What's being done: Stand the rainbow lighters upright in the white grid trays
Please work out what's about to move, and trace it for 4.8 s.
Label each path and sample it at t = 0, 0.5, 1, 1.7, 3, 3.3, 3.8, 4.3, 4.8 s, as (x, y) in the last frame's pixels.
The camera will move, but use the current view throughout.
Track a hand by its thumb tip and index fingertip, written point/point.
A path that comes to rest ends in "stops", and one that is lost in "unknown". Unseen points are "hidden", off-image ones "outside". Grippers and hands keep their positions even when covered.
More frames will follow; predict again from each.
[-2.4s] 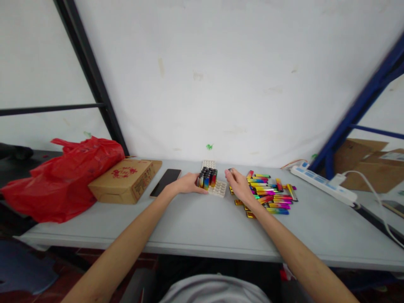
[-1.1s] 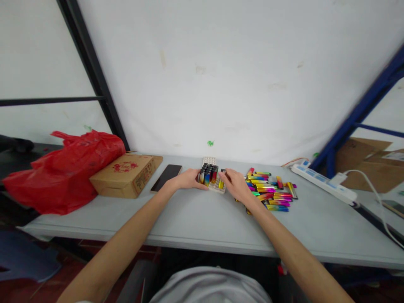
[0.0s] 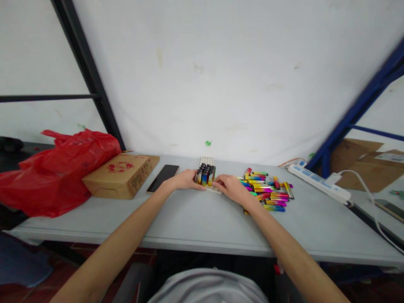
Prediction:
blue-gold lighter: hidden hidden (247, 181) (235, 170) (232, 173) (226, 177) (214, 179) stops
right hand: (212, 183)/(216, 185) (243, 176)/(240, 174) (242, 184)/(241, 183) (230, 164)/(229, 171) (223, 169)/(227, 178) (216, 175)/(223, 183) (210, 182)/(212, 181) (219, 179)/(222, 182) (235, 175)/(234, 173)

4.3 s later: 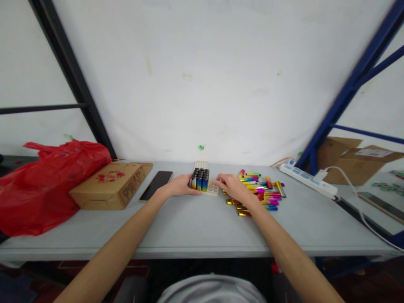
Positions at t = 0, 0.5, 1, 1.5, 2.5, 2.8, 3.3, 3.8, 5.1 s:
silver-gold lighter: hidden (232, 176) (229, 172) (233, 170) (225, 177) (221, 176) (213, 178) stops
left hand: (201, 194)/(196, 183) (201, 194)/(196, 183) (200, 194)/(194, 185) (195, 196)/(189, 188) (196, 198)/(189, 190) (196, 197)/(190, 190) (198, 197)/(194, 188) stops
right hand: (213, 182)/(217, 185) (229, 178)/(228, 175) (229, 174)/(226, 174) (227, 166)/(228, 175) (224, 168)/(224, 182) (219, 168)/(215, 177) (214, 176)/(216, 176) (212, 176)/(216, 175) (234, 183)/(232, 181)

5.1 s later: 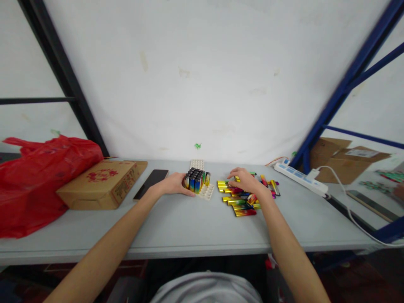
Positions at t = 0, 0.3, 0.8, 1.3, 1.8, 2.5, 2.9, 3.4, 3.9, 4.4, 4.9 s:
red-gold lighter: (252, 199) (252, 199) (252, 199) (252, 199) (251, 198) (243, 170) (229, 169) (230, 172) (217, 177) (210, 177) (209, 179)
right hand: (230, 182)/(228, 180) (235, 186)/(234, 185) (249, 204)/(246, 201) (264, 199)/(258, 191) (256, 199)/(250, 195) (245, 161)/(241, 166) (220, 164)/(225, 174) (223, 168)/(224, 176) (212, 176)/(217, 183) (211, 178)/(215, 180) (249, 173)/(246, 172)

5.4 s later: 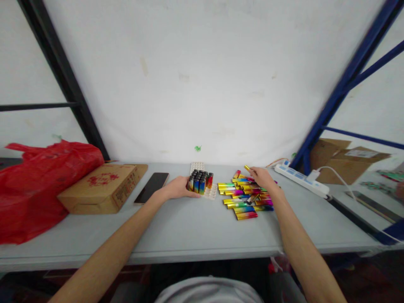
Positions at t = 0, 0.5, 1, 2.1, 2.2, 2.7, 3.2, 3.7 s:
green-gold lighter: (249, 170) (230, 174) (224, 181) (211, 181) stops
silver-gold lighter: hidden hidden hidden hidden hidden hidden (248, 180) (244, 172)
right hand: (249, 171)/(247, 172) (229, 167)/(227, 175) (217, 175)/(222, 187) (208, 184)/(212, 185) (207, 186)/(213, 187) (245, 166)/(245, 178) (247, 182)/(245, 181) (246, 174)/(246, 174)

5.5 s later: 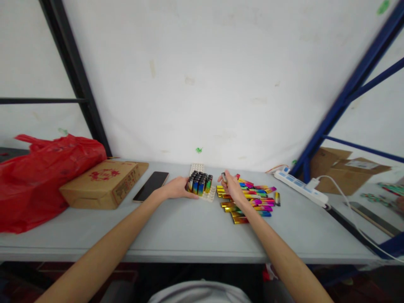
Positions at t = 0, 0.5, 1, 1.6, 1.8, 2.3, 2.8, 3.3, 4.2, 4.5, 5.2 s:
blue-gold lighter: hidden hidden hidden (236, 184) (238, 184) (235, 176) (225, 179) (225, 183) (213, 188) (209, 189) (205, 191)

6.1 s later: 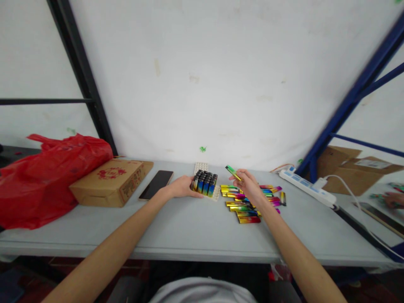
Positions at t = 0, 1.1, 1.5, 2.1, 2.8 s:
green-gold lighter: (233, 173) (228, 176) (226, 178) (221, 182) (218, 183)

